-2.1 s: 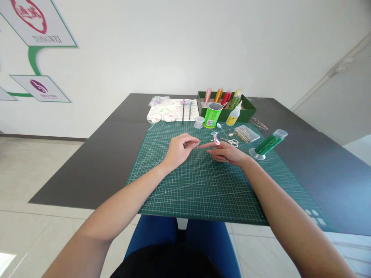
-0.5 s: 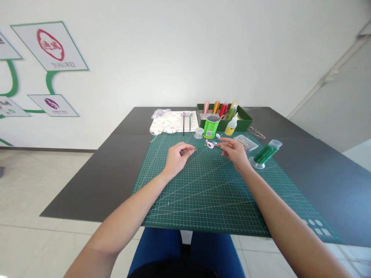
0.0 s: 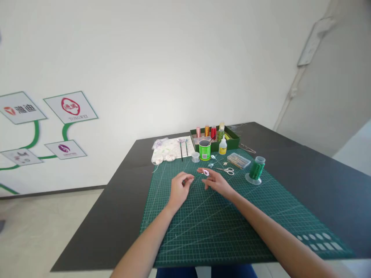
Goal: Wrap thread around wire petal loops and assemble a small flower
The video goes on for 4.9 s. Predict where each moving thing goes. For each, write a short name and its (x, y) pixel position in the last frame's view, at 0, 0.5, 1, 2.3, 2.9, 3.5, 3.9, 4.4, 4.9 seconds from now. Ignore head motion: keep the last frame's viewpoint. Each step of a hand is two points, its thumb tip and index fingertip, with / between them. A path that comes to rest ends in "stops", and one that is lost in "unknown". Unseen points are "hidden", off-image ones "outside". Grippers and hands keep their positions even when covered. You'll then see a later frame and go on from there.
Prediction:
pink petal flower on green wire stem: (206, 172) (205, 173) (203, 170) (205, 174) (213, 185) (220, 193) (219, 189) (215, 180) (210, 174)
left hand: (193, 178)/(195, 179) (193, 179)/(196, 180) (192, 177)/(194, 179) (191, 179)/(194, 180) (196, 185)/(199, 187) (203, 190)/(205, 192) (202, 186)/(204, 189) (198, 182)/(201, 183) (194, 178)/(198, 177)
right hand: (201, 181)/(197, 170) (196, 185)/(190, 182) (196, 183)/(191, 183) (199, 186)/(193, 188) (210, 172)/(203, 173) (212, 170)/(205, 168) (208, 173)/(202, 172) (204, 179)/(200, 179) (202, 182)/(204, 189)

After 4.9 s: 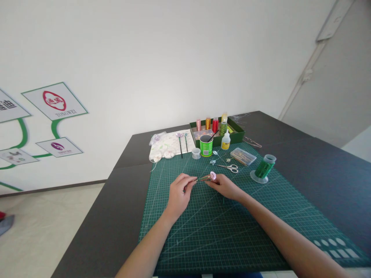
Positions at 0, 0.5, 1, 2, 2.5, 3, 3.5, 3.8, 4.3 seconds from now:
pink petal flower on green wire stem: (213, 176) (209, 172) (206, 171) (208, 176) (214, 187) (220, 194) (222, 195) (221, 192) (217, 184)
left hand: (195, 181)/(199, 180) (193, 179)/(198, 178) (191, 179)/(195, 178) (191, 180)/(194, 180) (195, 184)/(199, 186) (198, 188)/(202, 190) (202, 190)/(204, 191) (200, 188)/(204, 189) (198, 184)/(201, 185)
right hand: (204, 183)/(206, 189) (204, 187)/(199, 187) (203, 193)/(198, 195) (207, 198)/(198, 198) (213, 192)/(201, 189) (215, 183)/(203, 181) (214, 182)/(203, 180) (212, 183)/(201, 181) (210, 185)/(199, 184)

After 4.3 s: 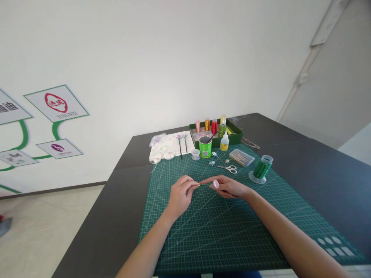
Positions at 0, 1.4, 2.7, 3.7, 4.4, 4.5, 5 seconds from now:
pink petal flower on green wire stem: (216, 185) (206, 174) (189, 162) (160, 153) (150, 153) (153, 152) (190, 162)
left hand: (197, 185)/(200, 186) (195, 182)/(195, 183) (189, 177)/(188, 177) (165, 167)/(162, 167) (156, 165)/(153, 165) (159, 165)/(156, 165) (187, 174)/(185, 175)
right hand: (209, 185)/(199, 184) (208, 190)/(196, 187) (207, 182)/(197, 182) (214, 174)/(212, 176) (234, 164)/(231, 164) (232, 164)/(229, 161) (209, 174)/(205, 167)

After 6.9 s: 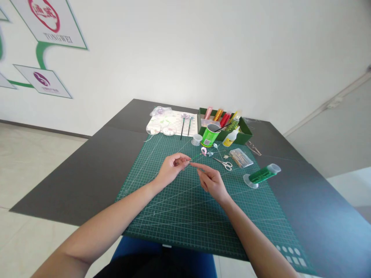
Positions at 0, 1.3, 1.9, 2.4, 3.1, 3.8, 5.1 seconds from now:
pink petal flower on green wire stem: (205, 152) (205, 159) (209, 167) (213, 183) (218, 184) (208, 157) (206, 164)
left hand: (191, 162)/(191, 161) (188, 162)/(191, 164) (188, 167)/(192, 169) (191, 174)/(195, 177) (197, 176)/(199, 178) (189, 161)/(192, 163) (188, 163)/(189, 166)
right hand: (196, 169)/(188, 165) (197, 175)/(188, 175) (208, 175)/(196, 173) (217, 171)/(206, 166) (214, 163)/(206, 158) (197, 174)/(190, 173) (204, 183)/(192, 182)

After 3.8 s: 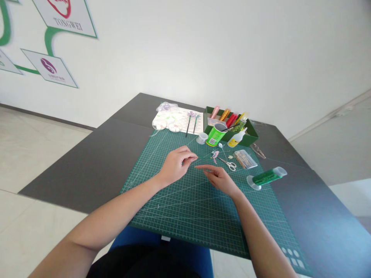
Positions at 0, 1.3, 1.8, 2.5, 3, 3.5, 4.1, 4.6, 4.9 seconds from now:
pink petal flower on green wire stem: (215, 155) (212, 162) (213, 176) (218, 183) (220, 175) (218, 162) (212, 151) (210, 147) (211, 149)
left hand: (196, 158)/(199, 160) (194, 159)/(195, 163) (195, 167)/(197, 170) (199, 171)/(200, 173) (200, 167)/(201, 169) (197, 160)/(200, 161) (196, 157)/(197, 157) (196, 156)/(195, 154) (196, 157)/(196, 156)
right hand: (202, 171)/(195, 170) (210, 180)/(197, 178) (216, 175)/(202, 166) (218, 169)/(206, 161) (212, 173)/(199, 164) (206, 174)/(195, 167) (212, 168)/(200, 158) (225, 159)/(222, 155) (202, 166)/(200, 157)

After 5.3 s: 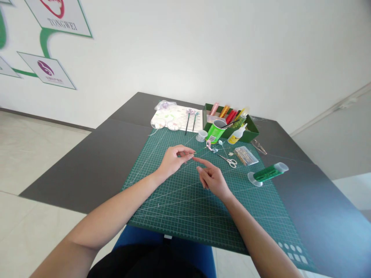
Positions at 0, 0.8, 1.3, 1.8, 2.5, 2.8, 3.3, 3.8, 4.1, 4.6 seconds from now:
pink petal flower on green wire stem: (209, 145) (210, 156) (210, 169) (215, 180) (222, 190) (223, 189) (222, 177) (217, 165) (213, 155) (207, 150)
left hand: (195, 155)/(195, 154) (192, 159)/(193, 161) (193, 163)/(196, 167) (196, 171)/(197, 174) (201, 178)/(202, 182) (202, 179)/(202, 181) (202, 171)/(201, 172) (197, 161)/(197, 164) (194, 156)/(197, 157) (188, 152)/(191, 153)
right hand: (196, 167)/(190, 160) (201, 172)/(190, 170) (211, 169)/(199, 166) (223, 168)/(210, 164) (222, 158)/(211, 155) (214, 160)/(205, 158) (204, 164)/(197, 163) (203, 166)/(197, 164) (202, 167)/(195, 166) (200, 174)/(192, 173)

